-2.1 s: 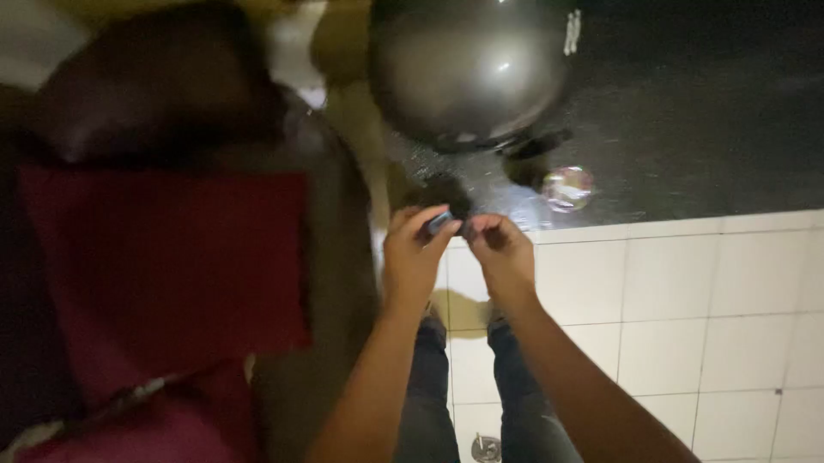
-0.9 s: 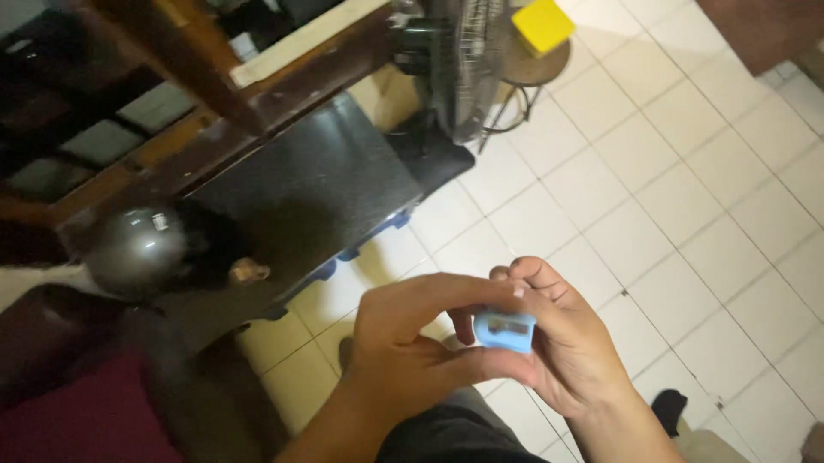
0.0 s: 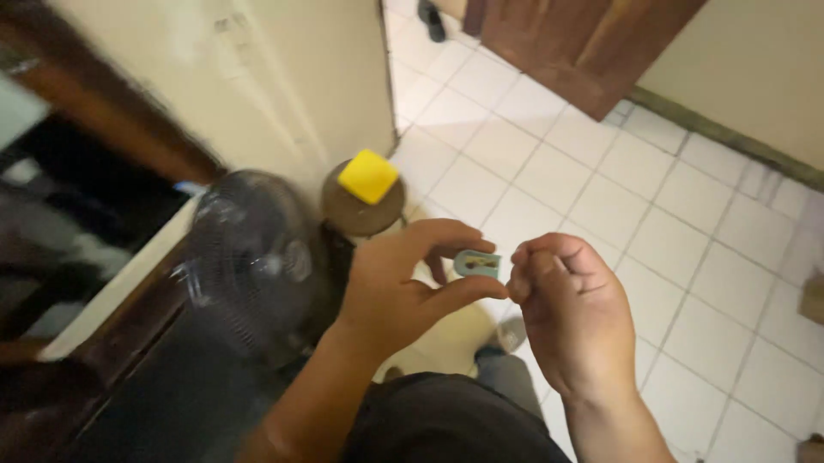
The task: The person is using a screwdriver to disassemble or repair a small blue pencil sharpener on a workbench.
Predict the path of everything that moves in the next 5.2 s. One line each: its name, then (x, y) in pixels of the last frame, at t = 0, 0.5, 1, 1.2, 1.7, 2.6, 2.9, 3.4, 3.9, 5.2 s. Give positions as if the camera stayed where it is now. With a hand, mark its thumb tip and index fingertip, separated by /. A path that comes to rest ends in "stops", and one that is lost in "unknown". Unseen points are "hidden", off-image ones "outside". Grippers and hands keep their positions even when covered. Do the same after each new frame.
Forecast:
small blue pencil sharpener: (478, 265) (695, 19) outside outside outside outside outside outside outside outside
left hand: (501, 294)/(481, 241) (728, 26)/outside outside outside outside outside outside outside outside outside
right hand: (549, 256)/(540, 250) (710, 34)/(708, 6) outside outside outside outside outside outside outside outside

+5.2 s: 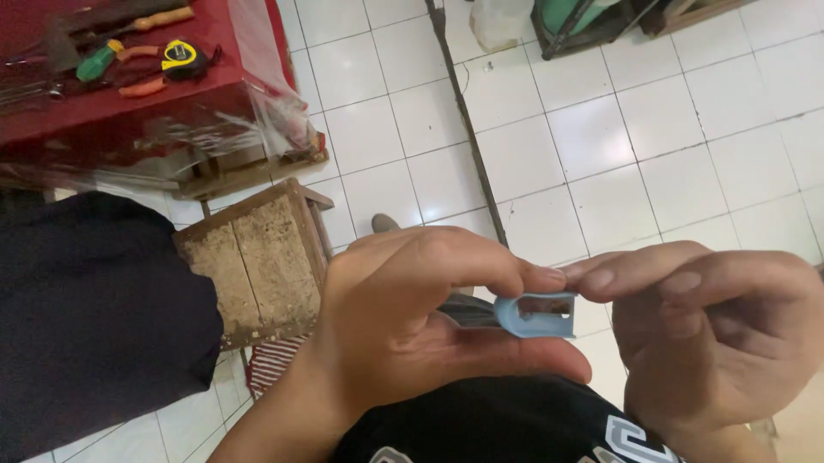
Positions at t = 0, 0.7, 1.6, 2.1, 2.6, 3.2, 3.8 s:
small blue pencil sharpener: (536, 315) outside outside outside outside outside outside
left hand: (572, 376)/(516, 276) outside outside outside outside outside outside
right hand: (682, 295)/(679, 277) outside outside outside outside outside outside

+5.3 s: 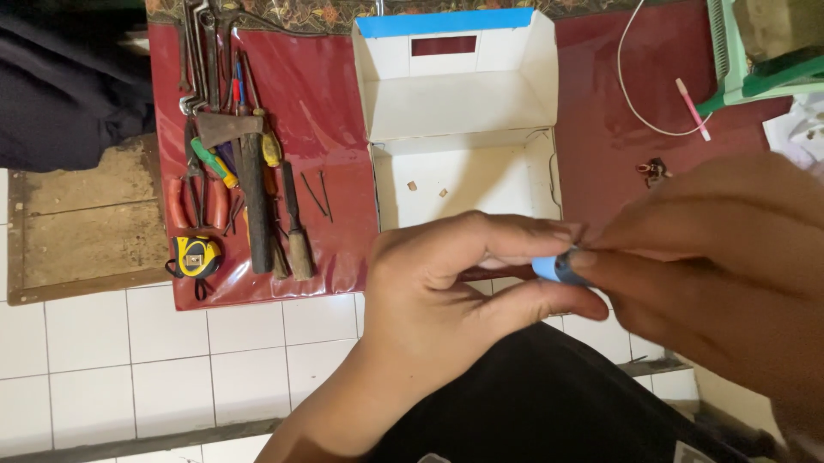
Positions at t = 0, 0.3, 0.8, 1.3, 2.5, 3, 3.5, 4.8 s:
small blue pencil sharpener: (559, 269) (572, 273) (577, 282) (566, 293) (573, 321) (532, 317) (550, 344) (561, 355)
left hand: (570, 294)/(551, 254) (578, 298)/(563, 249) (591, 308)/(566, 259) (590, 322)/(577, 273) (594, 359)/(572, 297) (541, 345)/(524, 304) (549, 393)/(515, 329) (570, 396)/(531, 325)
right hand: (606, 301)/(580, 262) (610, 294)/(605, 267) (626, 289)/(610, 277) (611, 306)/(598, 279) (617, 311)/(609, 290) (594, 356)/(545, 313) (617, 351)/(605, 346) (632, 364)/(603, 330)

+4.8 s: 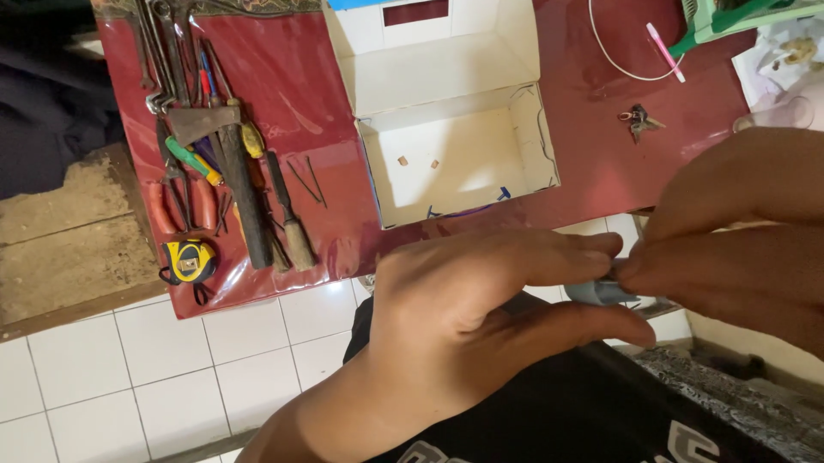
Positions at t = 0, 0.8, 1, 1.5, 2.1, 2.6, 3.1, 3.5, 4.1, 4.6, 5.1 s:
small blue pencil sharpener: (599, 291) (596, 263) (593, 263) (572, 256) (420, 228) (293, 246) (354, 247) (238, 293) (95, 274) (89, 240) (58, 269)
left hand: (623, 321)/(579, 257) (610, 292)/(564, 228) (607, 294)/(563, 235) (587, 286)/(562, 233) (438, 246)/(419, 224) (309, 262)/(276, 243) (356, 251)/(338, 244) (242, 296)/(223, 294) (95, 282)/(71, 279) (89, 247)/(66, 242) (58, 278)/(33, 272)
right hand: (660, 293)/(630, 264) (743, 250)/(737, 242) (728, 251)/(725, 246) (632, 296)/(589, 259) (501, 266)/(439, 237) (353, 226)/(310, 233) (404, 190)/(375, 186) (335, 224)/(319, 216) (313, 184)/(324, 183) (322, 199)/(333, 189) (218, 192)/(209, 173)

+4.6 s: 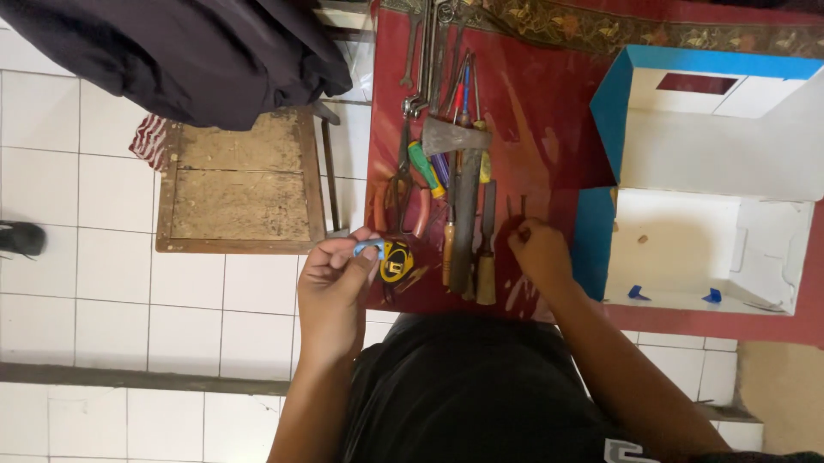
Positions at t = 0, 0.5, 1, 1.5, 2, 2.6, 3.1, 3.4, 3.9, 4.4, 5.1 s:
small blue pencil sharpener: (369, 248) (331, 263) (322, 261) (326, 259) (346, 258) (413, 288) (402, 253) (400, 240) (400, 242) (388, 224) (653, 304)
hatchet with dark wooden handle: (466, 190) (466, 190) (466, 190) (466, 190) (466, 190) (466, 190) (481, 187) (552, 169) (537, 172) (548, 162) (548, 162)
orange-handled screwdriver: hidden hidden hidden hidden hidden hidden hidden (469, 190) (469, 190) (471, 180) outside
left hand: (367, 254)/(353, 245) (328, 270)/(313, 261) (318, 269)/(304, 261) (324, 265)/(313, 259) (346, 263)/(336, 257) (411, 289)/(404, 280) (403, 250)/(395, 244) (402, 240)/(393, 235) (399, 243)/(392, 235) (381, 227)/(377, 216) (684, 331)/(659, 291)
right hand: (511, 235)/(520, 226) (439, 209)/(440, 190) (446, 212)/(438, 189) (492, 179)/(508, 161) (507, 231)/(505, 214) (514, 255)/(523, 242) (469, 208)/(493, 180) (533, 185)/(558, 173) (521, 184)/(547, 176) (465, 194)/(480, 198) outside

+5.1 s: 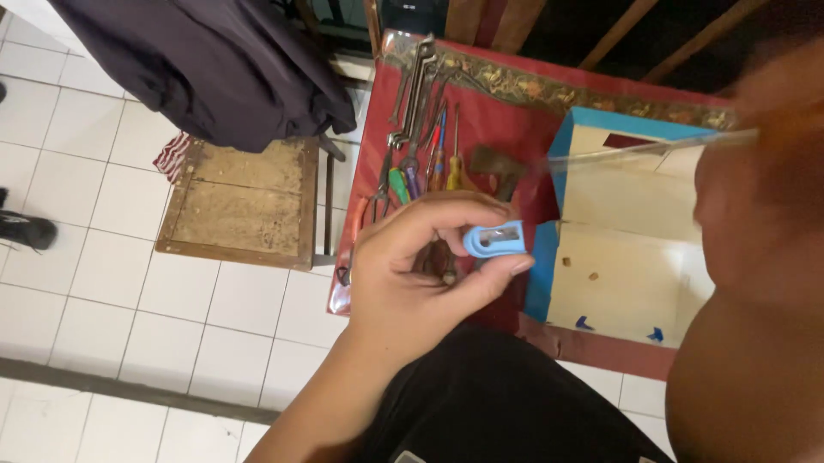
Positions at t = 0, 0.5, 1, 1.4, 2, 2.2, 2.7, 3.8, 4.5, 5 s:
small blue pencil sharpener: (496, 239) (537, 248) (523, 243) (530, 240) (527, 251) (526, 249) (529, 243) (537, 256) (553, 269) (556, 277)
orange-handled screwdriver: (727, 138) (740, 212) (735, 228) (729, 215) (708, 224) (704, 233) (625, 221) hidden hidden hidden
small metal sharpener blade: (502, 234) (542, 242) (528, 236) (535, 233) (533, 245) (530, 244) (552, 244) (557, 252) (573, 264) (583, 251)
left hand: (519, 263)/(496, 227) (563, 273)/(534, 238) (552, 269)/(530, 224) (557, 269)/(536, 230) (551, 276)/(531, 239) (551, 268)/(536, 229) (551, 265)/(534, 228) (558, 273)/(549, 226) (573, 289)/(566, 249) (580, 304)/(564, 238)
right hand: (711, 160)/(701, 153) (781, 200)/(735, 196) (823, 203)/(765, 216) (780, 216)/(733, 195) (762, 196)/(711, 192) (718, 198)/(690, 184) (703, 216)/(683, 179) (585, 275)/(569, 243) (607, 288)/(585, 269) (593, 253)/(603, 233)

